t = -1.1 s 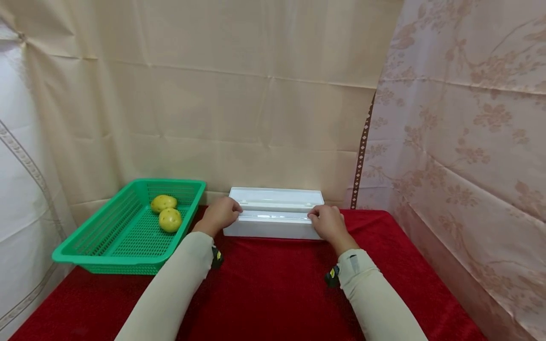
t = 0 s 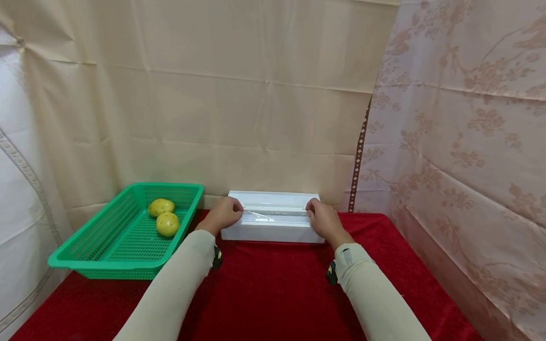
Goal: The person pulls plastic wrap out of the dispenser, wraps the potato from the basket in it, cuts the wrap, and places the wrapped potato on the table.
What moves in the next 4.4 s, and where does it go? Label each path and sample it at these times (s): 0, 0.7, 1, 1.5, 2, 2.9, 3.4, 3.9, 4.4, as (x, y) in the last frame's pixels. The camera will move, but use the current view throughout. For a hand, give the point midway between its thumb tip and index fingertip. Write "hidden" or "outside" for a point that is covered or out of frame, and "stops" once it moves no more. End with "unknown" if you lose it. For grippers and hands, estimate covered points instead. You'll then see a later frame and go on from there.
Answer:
left hand: (243, 213) (242, 212) (241, 210) (245, 212) (243, 211) (236, 208) (232, 202) (230, 195) (229, 191)
right hand: (309, 211) (315, 214) (318, 217) (318, 215) (319, 213) (322, 207) (324, 201) (326, 198) (328, 195)

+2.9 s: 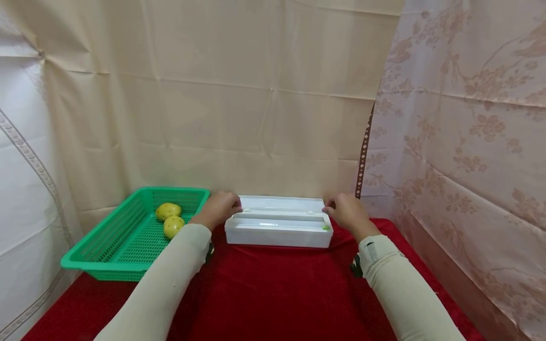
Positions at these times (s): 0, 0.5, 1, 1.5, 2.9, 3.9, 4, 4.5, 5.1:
clear plastic wrap: (281, 217) (281, 213) (281, 210) (280, 210) (282, 201) (283, 196) (283, 197) (282, 195) (273, 198)
left hand: (241, 211) (237, 205) (236, 198) (235, 194) (234, 183) (236, 172) (236, 170) (235, 165) (234, 164)
right hand: (326, 210) (328, 205) (330, 202) (332, 199) (336, 186) (338, 176) (338, 175) (347, 162) (307, 198)

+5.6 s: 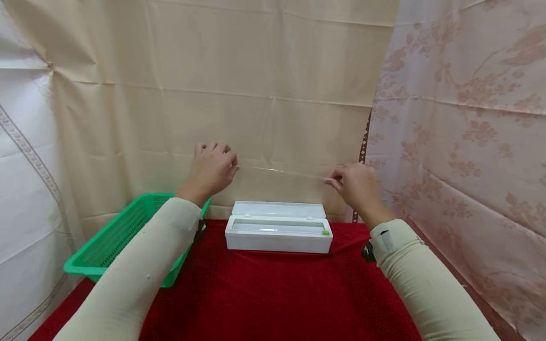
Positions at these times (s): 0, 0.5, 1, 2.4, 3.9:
clear plastic wrap: (281, 197) (280, 196) (279, 193) (280, 203) (278, 263)
left hand: (238, 168) (233, 165) (230, 161) (224, 184) (212, 287)
right hand: (328, 182) (332, 178) (330, 177) (345, 193) (346, 301)

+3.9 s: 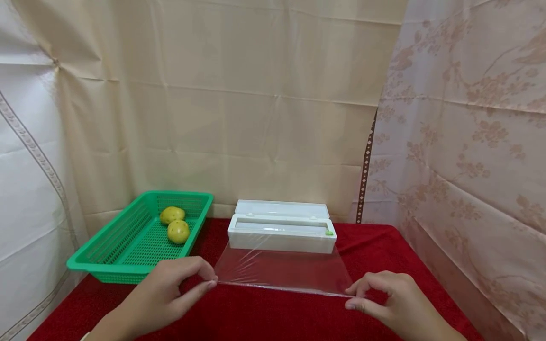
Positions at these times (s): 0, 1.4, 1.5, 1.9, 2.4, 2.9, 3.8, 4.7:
clear plastic wrap: (282, 263) (280, 289) (279, 288) (279, 289) stops
left hand: (216, 287) (228, 334) (227, 334) (227, 335) (224, 335) (226, 323) (232, 286) (197, 197)
right hand: (351, 303) outside outside outside (334, 339) (323, 291) (320, 286) (321, 285)

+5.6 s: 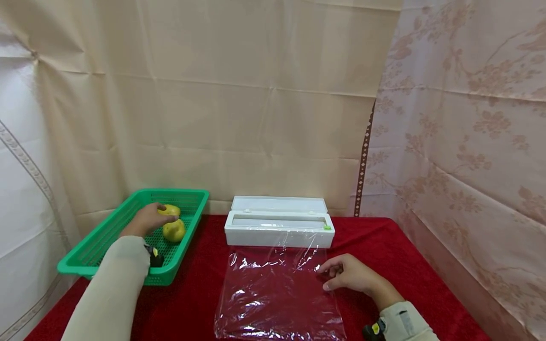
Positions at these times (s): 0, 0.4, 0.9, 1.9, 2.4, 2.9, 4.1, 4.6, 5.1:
yellow potato: (174, 230) (175, 229) (175, 233) (177, 209) (190, 204) (222, 226) (278, 291) (284, 305) (283, 307)
left hand: (172, 213) (177, 221) (181, 228) (178, 205) (190, 200) (221, 220) (278, 283) (284, 296) (284, 299)

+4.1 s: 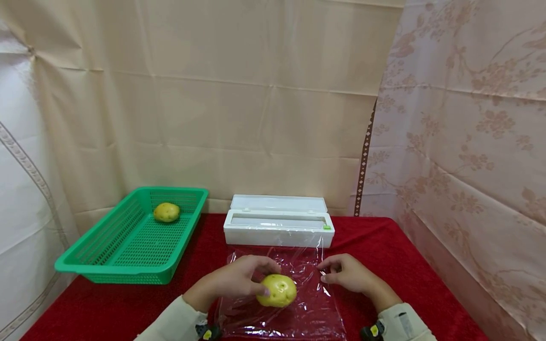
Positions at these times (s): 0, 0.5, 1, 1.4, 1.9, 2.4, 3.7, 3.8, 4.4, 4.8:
yellow potato: (276, 291) (282, 305) (281, 308) (282, 304) (280, 303) (280, 303) (280, 303) (280, 303) (279, 302) (279, 298)
left hand: (277, 283) (283, 297) (283, 299) (283, 298) (283, 297) (269, 282) (227, 337) (228, 335) (230, 311) (230, 304)
right hand: (320, 275) (319, 272) (319, 272) (319, 272) (319, 272) (320, 279) outside (328, 340) (329, 317) (328, 304)

